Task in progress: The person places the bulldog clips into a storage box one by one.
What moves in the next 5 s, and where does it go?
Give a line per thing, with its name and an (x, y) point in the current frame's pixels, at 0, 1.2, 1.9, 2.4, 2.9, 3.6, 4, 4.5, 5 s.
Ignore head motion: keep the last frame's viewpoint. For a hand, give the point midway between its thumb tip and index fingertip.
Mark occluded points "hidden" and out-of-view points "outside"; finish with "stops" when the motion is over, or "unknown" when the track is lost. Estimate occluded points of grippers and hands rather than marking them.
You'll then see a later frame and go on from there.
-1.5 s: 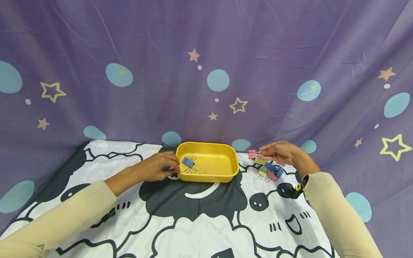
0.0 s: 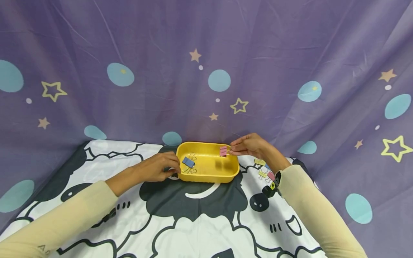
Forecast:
pink bulldog clip: (223, 151) (205, 166) (197, 171) stops
right hand: (227, 147) (206, 160) (205, 160) (214, 153) (226, 147) (239, 149) (248, 151) (260, 151) (271, 155)

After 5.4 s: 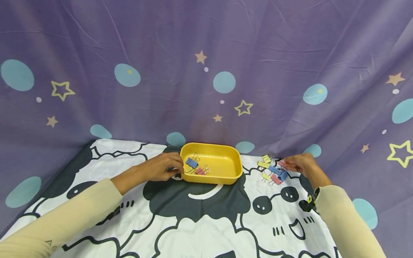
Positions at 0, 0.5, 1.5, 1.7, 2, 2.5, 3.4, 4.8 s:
pink bulldog clip: (283, 163) (283, 164) (289, 165) (289, 165) (288, 166) (291, 166) (287, 158) (263, 152)
right hand: (280, 160) (279, 162) (291, 164) (290, 163) (290, 164) (296, 166) (292, 159) (266, 149)

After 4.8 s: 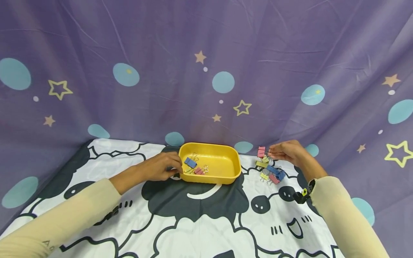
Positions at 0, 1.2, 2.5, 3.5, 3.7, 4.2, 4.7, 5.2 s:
pink bulldog clip: (261, 152) (236, 148) (215, 164) (206, 171) stops
right hand: (264, 149) (240, 144) (217, 159) (223, 152) (230, 150) (244, 149) (256, 153) (267, 158)

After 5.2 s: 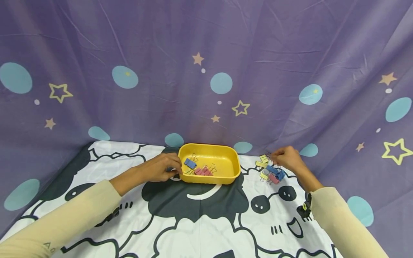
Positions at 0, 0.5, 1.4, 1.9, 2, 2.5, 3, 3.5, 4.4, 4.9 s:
blue bulldog clip: (280, 175) (280, 175) (285, 176) (284, 178) (284, 179) (286, 181) (286, 180) (289, 172) (275, 157) (265, 153)
right hand: (266, 158) (272, 163) (278, 169) (275, 170) (276, 171) (281, 174) (288, 176) (294, 171) (280, 155) (269, 151)

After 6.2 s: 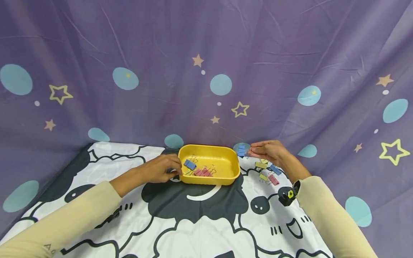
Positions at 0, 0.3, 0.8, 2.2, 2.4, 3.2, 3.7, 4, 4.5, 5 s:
blue bulldog clip: (241, 151) (236, 150) (229, 156) (214, 173) stops
right hand: (247, 147) (242, 146) (234, 149) (222, 162) (225, 161) (246, 158) (255, 163) (262, 166) (269, 175) (273, 176)

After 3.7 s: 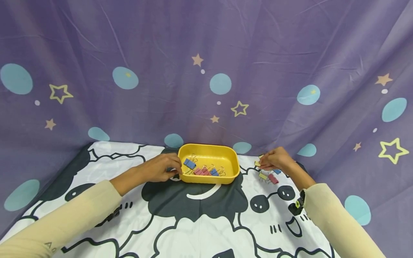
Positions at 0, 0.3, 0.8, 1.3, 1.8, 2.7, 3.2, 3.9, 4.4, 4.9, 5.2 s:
pink bulldog clip: (273, 178) (273, 178) (273, 178) (279, 179) (277, 183) (271, 182) (274, 178) (261, 168) (249, 161) (240, 156) (235, 154)
right hand: (255, 162) (261, 165) (268, 174) (273, 175) (273, 174) (273, 176) (276, 173) (263, 162) (252, 155) (243, 150) (238, 148)

